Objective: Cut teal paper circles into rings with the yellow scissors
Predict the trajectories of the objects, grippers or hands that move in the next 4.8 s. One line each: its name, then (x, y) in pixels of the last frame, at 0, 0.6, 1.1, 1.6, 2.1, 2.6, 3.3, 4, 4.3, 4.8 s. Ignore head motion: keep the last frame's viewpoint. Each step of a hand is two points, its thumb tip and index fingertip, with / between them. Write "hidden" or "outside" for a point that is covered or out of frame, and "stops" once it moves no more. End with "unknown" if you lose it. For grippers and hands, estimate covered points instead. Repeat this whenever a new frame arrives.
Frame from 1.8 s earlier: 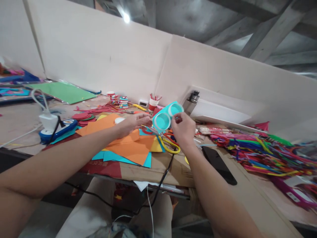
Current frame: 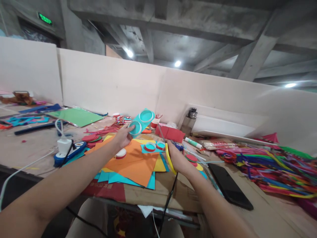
teal paper with white ring: (136, 128) (141, 134) (142, 135) (143, 137) (143, 139) (144, 142) (140, 138) (141, 142) (141, 145) (141, 145)
teal paper with white ring: (146, 117) (155, 123) (156, 125) (158, 129) (159, 132) (159, 137) hidden hidden hidden hidden
left hand: (137, 126)/(136, 123) (144, 131)/(143, 129) (144, 132)/(143, 130) (146, 134)/(144, 133) (148, 136)/(146, 134) (148, 140)/(149, 139) (144, 137)/(147, 133) (145, 140)/(146, 138) (145, 142)/(145, 141) (145, 143)/(147, 141)
right hand: (163, 151)/(160, 141) (155, 150)/(157, 154) stops

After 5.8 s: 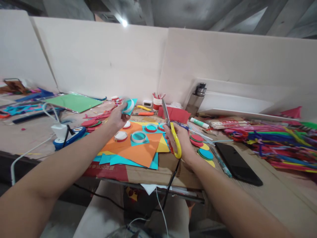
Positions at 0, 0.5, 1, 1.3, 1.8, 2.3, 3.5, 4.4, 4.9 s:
teal paper with white ring: (129, 106) (148, 117) (155, 126) (156, 125) (157, 126) (150, 123) (146, 117) (128, 106) (143, 121)
left hand: (127, 103)/(127, 103) (150, 119)/(148, 116) (152, 120)/(155, 125) (152, 121)/(150, 126) (154, 125)/(152, 126) (153, 123)/(152, 122) (146, 119)/(145, 116) (129, 108)/(127, 105) (142, 124)/(142, 118)
right hand: (161, 126)/(164, 130) (165, 124)/(170, 122) (162, 126)/(167, 122) (165, 125)/(168, 120) (163, 126)/(169, 120) (162, 127)/(165, 123) (164, 128)/(167, 121) (163, 126)/(164, 124) (159, 129)/(159, 122)

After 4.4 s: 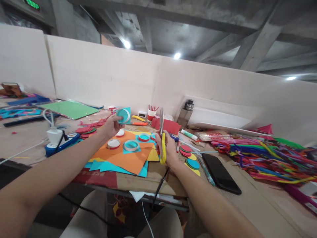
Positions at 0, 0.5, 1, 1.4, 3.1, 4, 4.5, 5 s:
yellow and red scissors: (162, 138) (157, 142) (156, 143) (159, 141) (164, 140) (163, 141) (163, 142) (159, 146)
teal paper with white ring: (123, 116) (136, 130) (143, 134) (144, 136) (143, 148) stops
left hand: (124, 118)/(122, 115) (135, 132)/(136, 127) (142, 136)/(144, 132) (144, 138)/(144, 132) (125, 111)/(122, 109) (125, 111)/(124, 111) (127, 108)/(127, 109) (126, 107)/(126, 108)
right hand: (154, 136)/(155, 133) (150, 138)/(151, 132) (149, 139)/(150, 132) (152, 137)/(153, 131) (155, 137)/(157, 135) (155, 139)/(156, 137) (155, 140)/(156, 138) (153, 144)/(154, 140)

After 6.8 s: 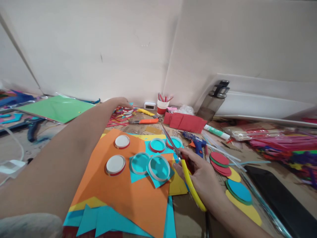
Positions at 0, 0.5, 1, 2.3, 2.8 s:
yellow and red scissors: (183, 165) (182, 163) (192, 159) (198, 159) (187, 162)
teal paper with white ring: (159, 169) (159, 169) (159, 169) (164, 163) (177, 180)
right hand: (173, 162)/(173, 151) (174, 162)/(172, 150) (179, 158)/(177, 147) (185, 159)/(183, 146) (178, 169)/(177, 149)

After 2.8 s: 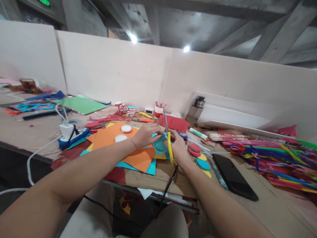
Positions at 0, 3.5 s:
yellow and red scissors: (168, 138) (177, 135)
teal paper with white ring: (160, 143) (166, 139)
left hand: (161, 134)/(161, 136) (120, 91)/(122, 93)
right hand: (162, 140)/(163, 131) (167, 134)/(170, 130)

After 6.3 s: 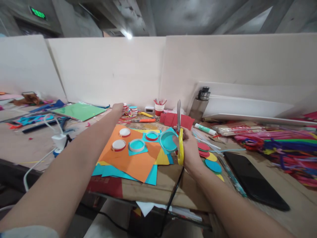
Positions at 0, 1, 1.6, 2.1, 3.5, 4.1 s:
yellow and red scissors: (180, 135) (179, 135) (181, 135) (172, 144) stops
teal paper with white ring: (169, 140) (167, 142) (155, 123) (151, 118) (152, 124) (152, 124)
right hand: (171, 135)/(173, 128) (168, 136)/(173, 129) (173, 129)/(174, 127) (162, 139)/(163, 137) (160, 140)/(163, 140) (160, 140)/(162, 140)

